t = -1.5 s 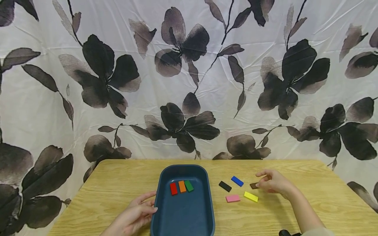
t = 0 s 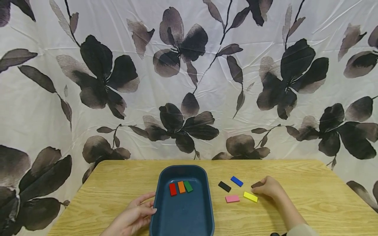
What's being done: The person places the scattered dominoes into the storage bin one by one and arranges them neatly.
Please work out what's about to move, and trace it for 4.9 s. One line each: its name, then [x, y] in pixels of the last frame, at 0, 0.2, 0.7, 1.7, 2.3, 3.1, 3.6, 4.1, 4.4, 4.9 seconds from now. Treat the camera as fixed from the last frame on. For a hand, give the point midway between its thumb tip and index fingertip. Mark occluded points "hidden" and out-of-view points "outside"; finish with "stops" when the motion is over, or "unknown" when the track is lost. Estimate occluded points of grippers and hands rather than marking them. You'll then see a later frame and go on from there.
brown domino: [257, 185] [259, 184] [263, 183] [251, 178] [240, 177] [223, 173] [210, 173] [199, 173] [194, 169] [184, 169]
right hand: [251, 186] [252, 185] [256, 183] [243, 180] [234, 177] [217, 174] [205, 174] [193, 175] [188, 172] [179, 170]

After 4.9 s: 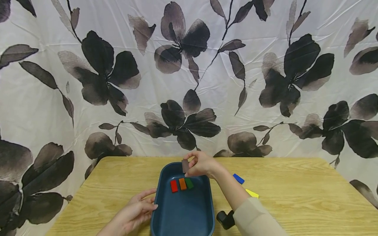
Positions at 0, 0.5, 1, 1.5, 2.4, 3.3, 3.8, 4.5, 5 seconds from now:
brown domino: [185, 166] [175, 169] [168, 178] [168, 187] [168, 194] [170, 201] stops
right hand: [180, 168] [169, 172] [163, 179] [163, 188] [164, 194] [164, 192] [178, 173] [213, 175] [233, 184]

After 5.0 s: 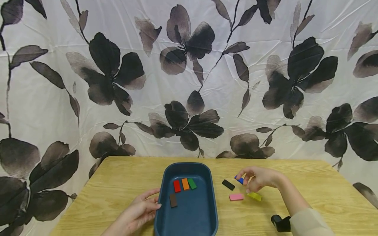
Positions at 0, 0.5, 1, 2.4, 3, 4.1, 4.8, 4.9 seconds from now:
yellow domino: [255, 196] [255, 196] [254, 195] [252, 190] [246, 185] [223, 173] [207, 173] [204, 172]
right hand: [236, 185] [248, 191] [247, 195] [245, 191] [240, 185] [217, 175] [201, 174] [199, 174]

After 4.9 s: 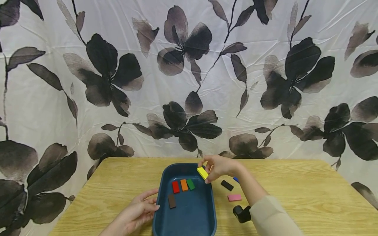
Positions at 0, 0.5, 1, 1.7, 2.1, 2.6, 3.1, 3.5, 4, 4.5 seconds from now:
yellow domino: [203, 173] [192, 176] [185, 178] [178, 182] [177, 186] [180, 190] [180, 196] [180, 199] stops
right hand: [197, 175] [186, 177] [180, 179] [173, 183] [172, 187] [175, 190] [176, 194] [177, 187] [192, 176] [215, 173]

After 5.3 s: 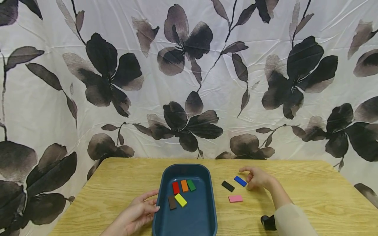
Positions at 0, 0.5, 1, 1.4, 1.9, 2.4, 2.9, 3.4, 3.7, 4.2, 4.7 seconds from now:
blue domino: [240, 181] [241, 181] [242, 182] [242, 183] [242, 183] [238, 182] [233, 181] [225, 177] [220, 175] [211, 171] [201, 171]
right hand: [237, 180] [233, 182] [233, 183] [233, 184] [234, 185] [230, 183] [225, 183] [218, 180] [213, 177] [204, 174] [194, 173]

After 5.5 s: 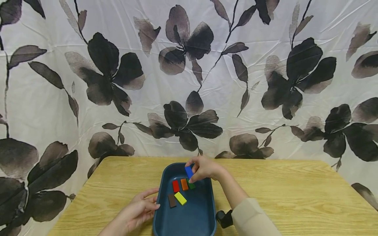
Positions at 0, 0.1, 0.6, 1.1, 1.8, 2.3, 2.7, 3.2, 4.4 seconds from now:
blue domino: [190, 172] [189, 172] [185, 172] [184, 184] [189, 198] stops
right hand: [183, 174] [183, 174] [178, 174] [178, 185] [184, 195] [184, 180] [200, 175] [216, 177] [223, 183]

